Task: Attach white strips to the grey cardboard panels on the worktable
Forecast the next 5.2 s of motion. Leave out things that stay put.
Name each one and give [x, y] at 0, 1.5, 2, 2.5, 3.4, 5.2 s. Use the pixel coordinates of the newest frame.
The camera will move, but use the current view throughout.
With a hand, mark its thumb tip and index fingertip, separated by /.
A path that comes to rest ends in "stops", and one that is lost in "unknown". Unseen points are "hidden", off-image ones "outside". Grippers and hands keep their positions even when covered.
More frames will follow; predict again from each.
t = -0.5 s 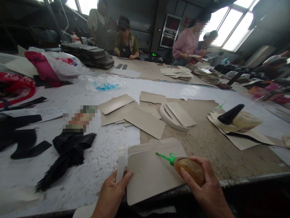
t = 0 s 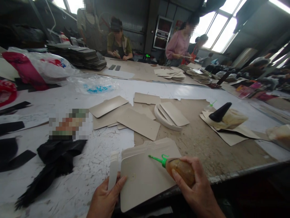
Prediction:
glue bottle with green nozzle: [179, 170] hidden hidden [182, 172] [170, 177] [212, 175]
bunch of white strips: [113, 171] outside [97, 141] [109, 213] [108, 214] hidden
grey cardboard panel: [149, 177] [100, 167] [68, 175] stops
left hand: [129, 175]/[126, 177] [19, 189]/[28, 183] [104, 145]/[105, 152] [125, 201]/[133, 185] [128, 197]/[134, 185] unknown

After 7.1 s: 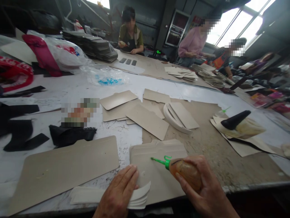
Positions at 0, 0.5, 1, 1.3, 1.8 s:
glue bottle with green nozzle: [185, 174] [209, 175] [223, 176] [184, 175] [194, 173]
bunch of white strips: [111, 197] [117, 196] [114, 196] [112, 197] [111, 197]
right hand: [182, 174]/[184, 163] [205, 175]/[208, 165] [216, 175]/[222, 166] [181, 176]/[185, 164] [192, 173]/[195, 163]

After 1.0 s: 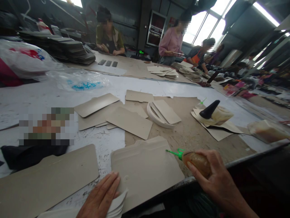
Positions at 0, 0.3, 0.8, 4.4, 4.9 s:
glue bottle with green nozzle: [196, 163] [160, 172] [170, 167] hidden hidden
bunch of white strips: [88, 213] [86, 214] [85, 215] [107, 114] [96, 137]
grey cardboard panel: [143, 179] [141, 179] [142, 178] [198, 159] [198, 159]
grey cardboard panel: [130, 122] [130, 122] [130, 122] [133, 124] [156, 133]
right hand: [191, 164]/[195, 155] [158, 173]/[160, 161] [168, 167]/[171, 157] unknown

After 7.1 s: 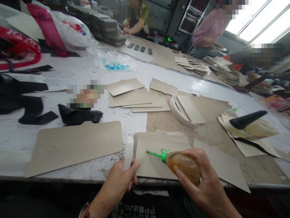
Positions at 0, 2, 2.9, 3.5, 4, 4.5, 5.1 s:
glue bottle with green nozzle: [182, 167] [216, 176] [177, 159] [197, 163] [219, 168] [225, 168] [200, 165]
bunch of white strips: [129, 154] [125, 165] [129, 144] stops
grey cardboard panel: [162, 157] [167, 164] [161, 163] [163, 164] [165, 165] [164, 163] [162, 164]
left hand: [142, 161]/[136, 168] [136, 168]/[131, 190] [139, 151]/[135, 155] [139, 151]/[134, 155] [141, 150]/[134, 154] [140, 150]/[133, 154] [138, 151]/[133, 156]
right hand: [180, 167]/[182, 156] [213, 173]/[217, 165] [174, 159]/[178, 149] [194, 163]/[199, 155] [214, 166]/[220, 159] [218, 166]/[226, 161] [199, 164]/[203, 156]

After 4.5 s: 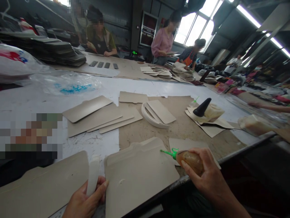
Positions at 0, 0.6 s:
glue bottle with green nozzle: [189, 162] [167, 170]
right hand: [184, 161]/[189, 154] [165, 169]/[168, 159]

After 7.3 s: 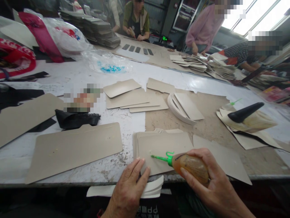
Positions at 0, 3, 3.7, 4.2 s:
glue bottle with green nozzle: [189, 168] [193, 158] [169, 151] [182, 152]
bunch of white strips: [126, 190] [117, 185] [115, 175] [113, 175]
grey cardboard panel: [165, 154] [164, 159] [159, 158] [161, 158]
left hand: [136, 179]/[149, 169] [127, 174]/[141, 162] [127, 167]/[140, 157] [126, 167]/[140, 157]
right hand: [186, 167]/[189, 157] [191, 157]/[195, 149] [166, 150]/[170, 141] [179, 151]/[183, 143]

